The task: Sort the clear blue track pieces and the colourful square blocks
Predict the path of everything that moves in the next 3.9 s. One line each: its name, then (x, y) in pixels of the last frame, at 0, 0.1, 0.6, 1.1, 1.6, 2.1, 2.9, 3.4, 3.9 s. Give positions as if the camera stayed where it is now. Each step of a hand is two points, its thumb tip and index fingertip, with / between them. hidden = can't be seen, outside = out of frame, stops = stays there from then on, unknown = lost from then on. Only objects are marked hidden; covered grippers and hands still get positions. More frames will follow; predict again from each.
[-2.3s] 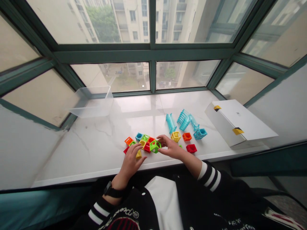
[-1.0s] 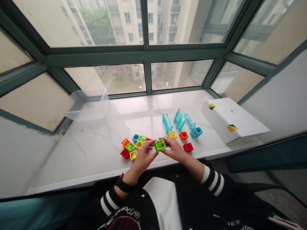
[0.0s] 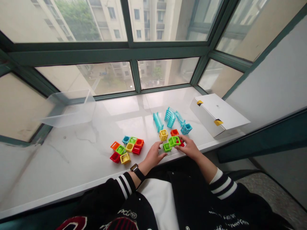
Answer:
green square block: (174, 141) (174, 142) (169, 144) (168, 145) stops
left hand: (166, 154)/(164, 143) (167, 154)/(164, 143) (166, 152)/(165, 144) (166, 152)/(165, 145) (166, 152)/(165, 144) (167, 152)/(165, 145) (120, 145)/(120, 142) (123, 160)/(122, 153) (125, 162)/(128, 154)
right hand: (175, 146)/(175, 137) (175, 146)/(175, 138) (172, 148)/(170, 140) (171, 150)/(169, 141) (172, 150)/(169, 141) (171, 149)/(169, 141) (172, 145)/(171, 135) (168, 130)/(165, 124) (145, 149)/(141, 148)

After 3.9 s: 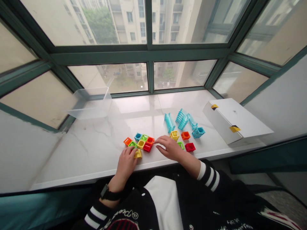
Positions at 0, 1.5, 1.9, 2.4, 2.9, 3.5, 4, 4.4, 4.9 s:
yellow square block: (138, 153) (150, 146) (153, 141) (167, 134) (180, 129) (180, 130) (176, 130) stops
left hand: (136, 157)/(139, 150) (148, 150)/(145, 140) (153, 147)/(149, 137) (164, 140)/(162, 129) (173, 137)/(170, 128) (174, 140)/(172, 132) stops
right hand: (157, 146)/(153, 145) (155, 153)/(151, 141) (153, 148)/(154, 137) (169, 139)/(168, 128) (180, 135)/(182, 125) (180, 136)/(181, 128) (178, 135)/(177, 128) stops

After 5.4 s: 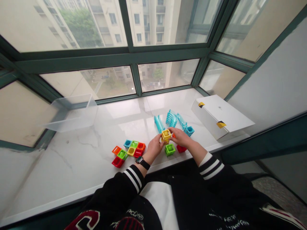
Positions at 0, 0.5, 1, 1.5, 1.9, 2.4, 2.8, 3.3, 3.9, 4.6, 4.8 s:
left hand: (165, 142)/(164, 135) (165, 142)/(164, 136) (164, 143)/(164, 136) (126, 146)/(126, 141) (110, 158)/(110, 155) (121, 163)/(120, 156) (122, 163)/(121, 158) (114, 159)/(117, 154) (118, 156)/(123, 153) (111, 157)/(115, 149) (112, 155)/(111, 145)
right hand: (169, 139)/(166, 131) (169, 139)/(166, 131) (169, 139)/(166, 131) (170, 139)/(167, 131) (170, 139)/(166, 130) (179, 130)/(178, 124) (179, 136)/(175, 132) (160, 147)/(155, 147) (161, 149)/(157, 148) (158, 151)/(154, 152) (154, 153)/(150, 154)

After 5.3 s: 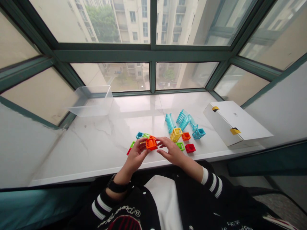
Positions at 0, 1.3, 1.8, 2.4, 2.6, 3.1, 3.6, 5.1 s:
orange square block: (152, 144) (160, 146) (182, 140) (193, 135) (190, 134) (189, 134) stops
left hand: (150, 150)/(147, 140) (159, 154)/(156, 143) (178, 148)/(181, 136) (180, 152)/(186, 143) (178, 151)/(184, 145) stops
right hand: (158, 151)/(155, 139) (161, 152)/(159, 139) (181, 145)/(182, 133) (193, 139)/(193, 130) (191, 138)/(190, 130) (190, 137)/(189, 130) (187, 138)/(188, 129) (184, 138)/(188, 128)

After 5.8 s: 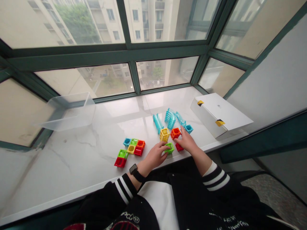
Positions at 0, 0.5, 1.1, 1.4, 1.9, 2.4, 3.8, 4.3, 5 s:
red square block: (120, 162) (120, 162) (120, 162) (121, 162) (123, 162) (116, 167) (138, 148) (142, 149) (174, 145)
left hand: (168, 153)/(171, 150) (167, 154)/(171, 148) (121, 159)/(118, 151) (123, 163)/(122, 155) (123, 162)/(126, 158) (119, 167)/(121, 157) (139, 156)/(133, 143) (142, 156)/(139, 145) (169, 154)/(168, 139)
right hand: (175, 139)/(179, 125) (181, 134)/(181, 126) (171, 134)/(168, 127) (151, 148)/(145, 140) (139, 161)/(133, 152) (140, 159)/(133, 152) (144, 152)/(141, 145) (142, 160)/(139, 141) (170, 152)/(171, 136)

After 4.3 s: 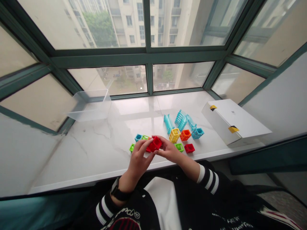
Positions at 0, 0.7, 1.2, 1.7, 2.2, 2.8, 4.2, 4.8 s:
red square block: (156, 143) (185, 144) (198, 143) (193, 144) (191, 146) stops
left hand: (154, 150)/(153, 140) (180, 153)/(180, 138) (185, 157)/(191, 151) (185, 158)/(191, 151) (184, 155)/(188, 151) (183, 154)/(188, 150) (134, 147)/(137, 144) (136, 151)/(136, 144)
right hand: (154, 153)/(152, 137) (181, 151)/(183, 135) (195, 147)/(198, 137) (189, 148)/(192, 139) (188, 151)/(190, 141) (188, 151)/(190, 140) (187, 150)/(189, 140) (196, 139)/(197, 131)

